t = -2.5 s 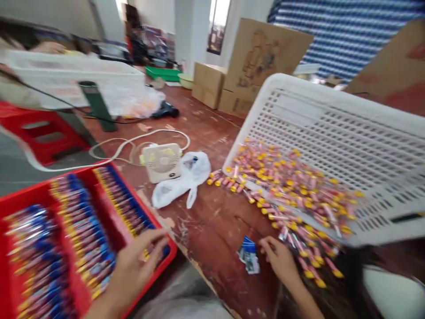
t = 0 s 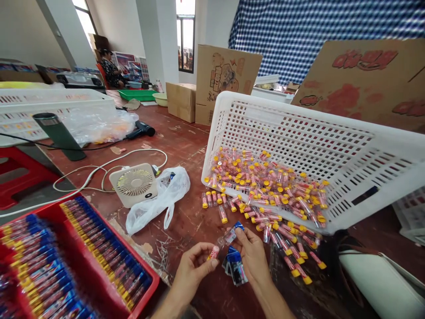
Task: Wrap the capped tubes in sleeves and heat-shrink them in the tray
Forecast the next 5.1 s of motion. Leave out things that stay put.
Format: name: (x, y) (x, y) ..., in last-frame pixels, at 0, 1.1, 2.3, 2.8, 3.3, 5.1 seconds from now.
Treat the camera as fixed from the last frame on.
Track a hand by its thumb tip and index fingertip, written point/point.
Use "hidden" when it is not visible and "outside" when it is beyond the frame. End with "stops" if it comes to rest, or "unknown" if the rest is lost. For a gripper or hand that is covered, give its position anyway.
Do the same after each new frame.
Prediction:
pink tube with yellow cap: (213, 254) (215, 247) (34, 284) outside hidden hidden
clear sleeve with blue band: (232, 234) (221, 238) (51, 270) outside hidden hidden
left hand: (219, 261)/(218, 252) (214, 248)/(214, 244) (33, 293)/(38, 281) outside (48, 286)/(51, 273) (220, 220)/(225, 218)
right hand: (236, 228)/(233, 231) (220, 242)/(218, 241) unknown

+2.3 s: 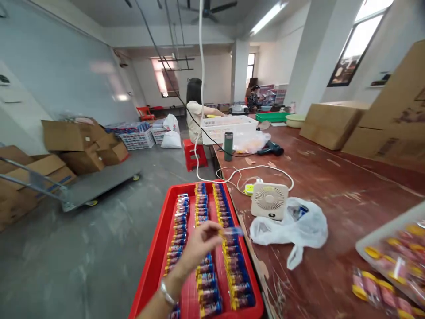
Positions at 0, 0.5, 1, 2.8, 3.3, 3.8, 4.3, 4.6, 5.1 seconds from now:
pink tube with yellow cap: (226, 232) (180, 218) hidden hidden hidden hidden hidden hidden hidden
clear sleeve with blue band: (232, 231) (183, 218) hidden hidden hidden hidden hidden hidden hidden
left hand: (227, 239)/(225, 231) (182, 217)/(180, 214) (221, 235)/(222, 228) outside outside outside outside outside outside

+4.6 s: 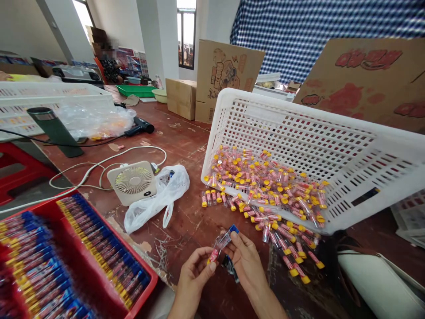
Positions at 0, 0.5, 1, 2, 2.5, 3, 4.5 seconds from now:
pink tube with yellow cap: (215, 253) (211, 250) (208, 248) (139, 271) outside hidden hidden
clear sleeve with blue band: (227, 237) (217, 239) (213, 240) (149, 262) outside hidden hidden
left hand: (217, 263)/(216, 252) (215, 260)/(211, 246) (208, 252)/(206, 246) (124, 288)/(130, 270) outside outside/(5, 313) (206, 200)/(205, 197)
right hand: (233, 233)/(228, 232) (215, 245)/(212, 238) (210, 246)/(206, 241) unknown

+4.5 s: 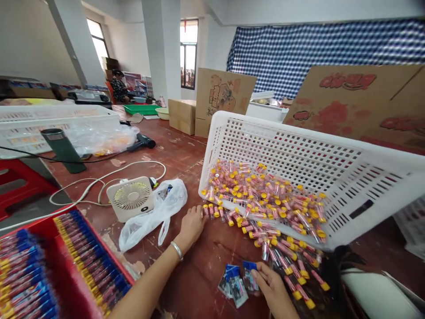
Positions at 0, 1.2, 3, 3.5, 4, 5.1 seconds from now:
pink tube with yellow cap: hidden (218, 276) (57, 316) outside hidden hidden
clear sleeve with blue band: (250, 276) (226, 257) (75, 300) outside hidden hidden
left hand: (203, 214)/(202, 211) (220, 284)/(217, 274) outside/(58, 316) outside (55, 318)/(55, 304) (226, 235)/(232, 232)
right hand: (251, 268)/(251, 276) (228, 256)/(224, 255) unknown

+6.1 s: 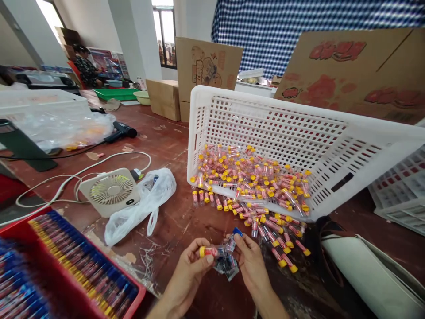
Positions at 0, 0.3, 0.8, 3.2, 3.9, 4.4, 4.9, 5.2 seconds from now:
clear sleeve with blue band: (232, 239) (226, 240) (218, 243) hidden hidden hidden hidden hidden
pink tube with yellow cap: hidden hidden hidden hidden hidden hidden (243, 229) (228, 261)
clear sleeve with blue band: hidden hidden hidden hidden (230, 255) (261, 254) (273, 244) (247, 240)
left hand: (213, 255)/(208, 248) (213, 265)/(207, 259) (213, 269)/(207, 258) outside (226, 285)/(233, 270) (239, 233)/(244, 228) (245, 233)/(246, 231) (235, 268)/(234, 259)
right hand: (236, 235)/(234, 237) (231, 235)/(229, 236) (213, 249)/(212, 248) (224, 240)/(226, 242) (233, 247)/(234, 257) (262, 249)/(258, 256) (276, 241)/(274, 243) (251, 236)/(249, 238)

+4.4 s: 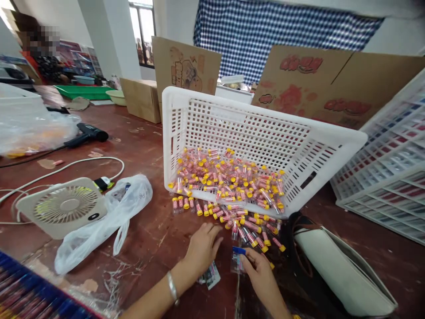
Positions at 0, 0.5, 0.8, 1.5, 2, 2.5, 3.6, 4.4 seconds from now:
pink tube with yellow cap: hidden (220, 234) (203, 272) (194, 273) (181, 268) (188, 279) (184, 271) (176, 270)
clear sleeve with blue band: (238, 259) (248, 248) (223, 246) (213, 248) (206, 248) (206, 249) (191, 258) (183, 260)
left hand: (218, 239)/(223, 233) (222, 239)/(223, 236) (209, 280)/(209, 269) (199, 281)/(199, 271) (180, 270)/(190, 261) (190, 288)/(191, 280) (182, 276)/(186, 265) (173, 277)/(175, 272)
right hand: (238, 254)/(236, 261) (250, 244)/(250, 246) (226, 243)/(225, 243) (213, 246)/(210, 244) (211, 248)/(211, 251) (212, 244)/(213, 246) (185, 267)/(183, 259) (175, 272)/(174, 264)

